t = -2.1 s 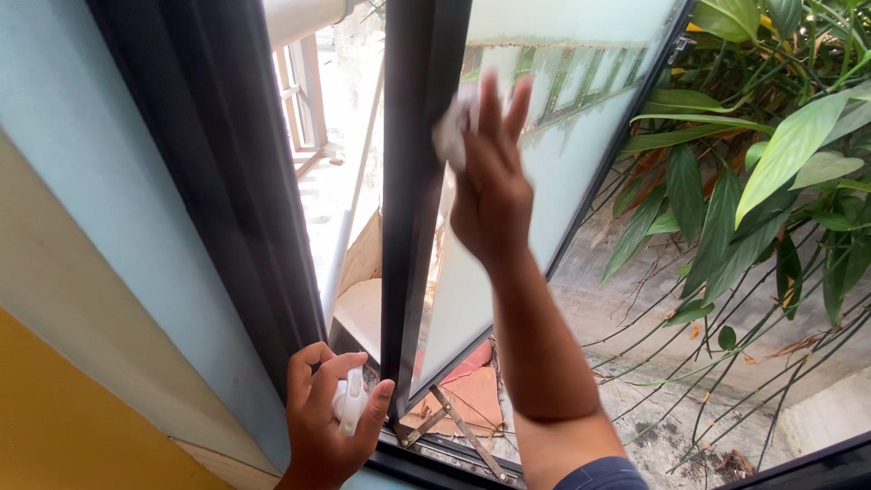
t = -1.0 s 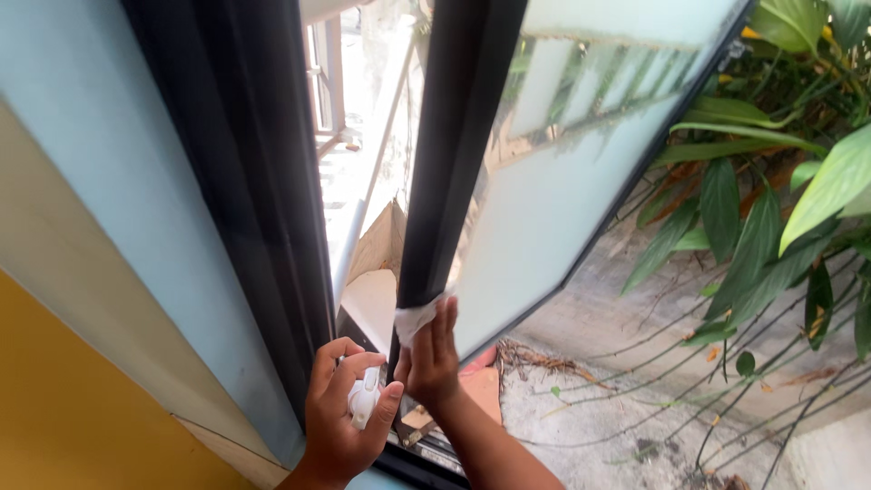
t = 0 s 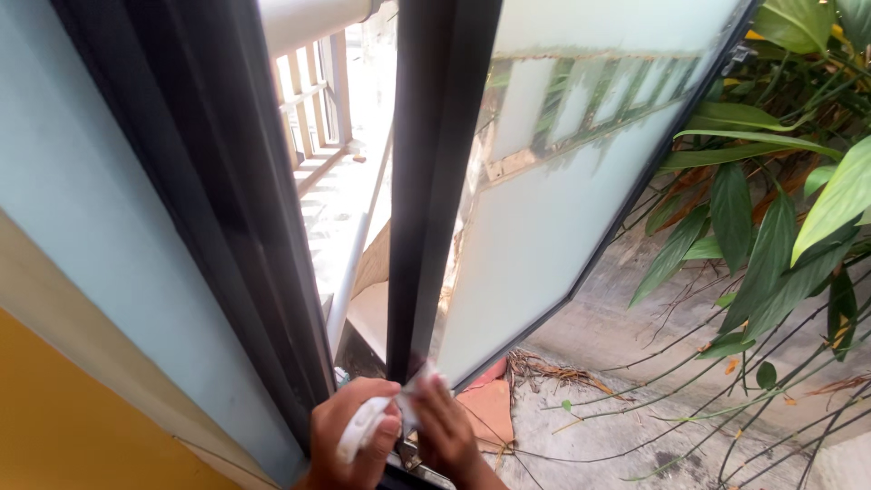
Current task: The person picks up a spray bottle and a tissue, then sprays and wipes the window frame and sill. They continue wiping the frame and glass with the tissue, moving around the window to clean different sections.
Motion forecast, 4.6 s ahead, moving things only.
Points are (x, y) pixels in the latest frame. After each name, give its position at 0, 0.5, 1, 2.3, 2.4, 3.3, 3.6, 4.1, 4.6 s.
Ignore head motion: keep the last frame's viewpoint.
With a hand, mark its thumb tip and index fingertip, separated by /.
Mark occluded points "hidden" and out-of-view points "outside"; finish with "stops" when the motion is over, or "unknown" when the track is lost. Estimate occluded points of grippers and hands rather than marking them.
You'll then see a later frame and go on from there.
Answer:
spray bottle with white trigger: (365, 430) (421, 412) (410, 414) (393, 411) (402, 412) (576, 325) (586, 298) (571, 311) (569, 326)
white tissue: (419, 385) (570, 213) (479, 237) (569, 177) (572, 161) (549, 282) (557, 274) (573, 259) (632, 143)
left hand: (392, 408)/(390, 382) (451, 401)/(447, 375) (448, 402)/(443, 374) (429, 394)/(424, 377) (437, 396)/(431, 378) (606, 306)/(588, 298) (615, 288)/(599, 284) (591, 292)/(584, 299) (589, 311)/(585, 297)
right hand: (429, 404)/(421, 385) (552, 231)/(581, 199) (480, 256)/(483, 225) (558, 198)/(577, 162) (564, 186)/(582, 149) (533, 310)/(542, 288) (545, 320)/(559, 296) (556, 280)/(587, 252) (624, 171)/(641, 134)

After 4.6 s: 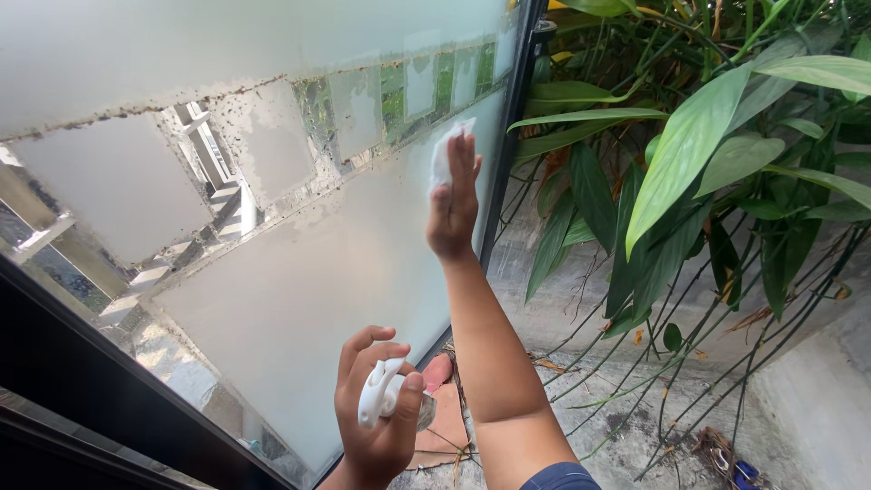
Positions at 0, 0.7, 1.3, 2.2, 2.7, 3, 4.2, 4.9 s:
spray bottle with white trigger: (392, 397) (399, 375) (363, 457) outside outside (368, 470) outside outside
white tissue: (446, 152) (485, 126) (428, 239) (319, 343) (474, 212) (456, 186) (306, 385) outside
left hand: (413, 371)/(408, 354) (426, 352)/(418, 337) (390, 443)/(380, 422) outside (359, 480)/(355, 452) (398, 457)/(392, 431) outside outside
right hand: (445, 185)/(455, 140) (477, 148)/(496, 114) (407, 275)/(424, 242) (329, 356)/(324, 325) (460, 226)/(479, 209) (444, 218)/(464, 173) (301, 396)/(313, 358) outside/(346, 483)

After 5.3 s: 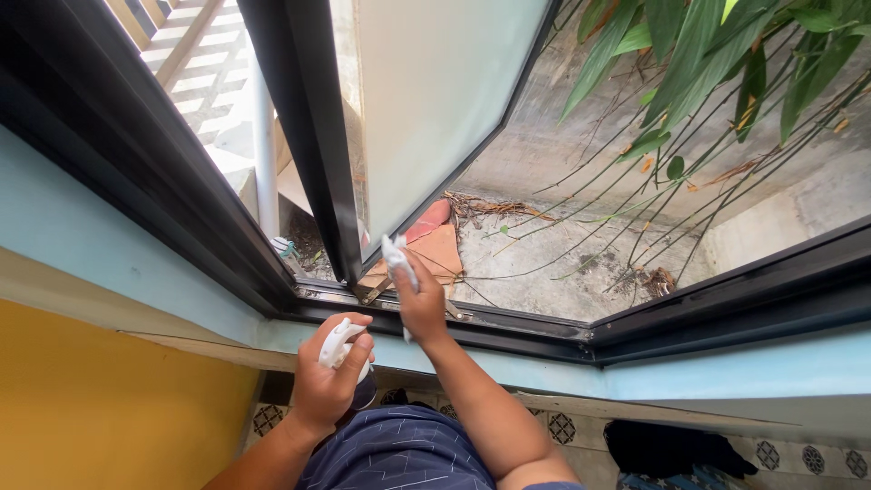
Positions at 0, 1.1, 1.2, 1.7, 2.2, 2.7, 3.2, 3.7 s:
spray bottle with white trigger: (347, 359) (334, 343) (335, 346) (309, 347) (360, 325) (386, 299) (397, 284) (390, 297)
white tissue: (399, 264) (382, 258) (370, 256) (362, 55) (378, 249) (421, 213) (422, 216) (479, 285)
left hand: (367, 341)/(371, 324) (353, 323)/(355, 308) (355, 326)/(357, 311) (324, 324)/(327, 309) (379, 308)/(378, 295) (403, 282)/(399, 272) (412, 258)/(405, 255) (410, 272)/(395, 271)
right hand: (396, 270)/(398, 252) (383, 277)/(363, 257) (372, 273)/(360, 256) (371, 102)/(371, 80) (381, 267)/(373, 258) (429, 220)/(419, 213) (438, 214)/(427, 211) (496, 280)/(489, 268)

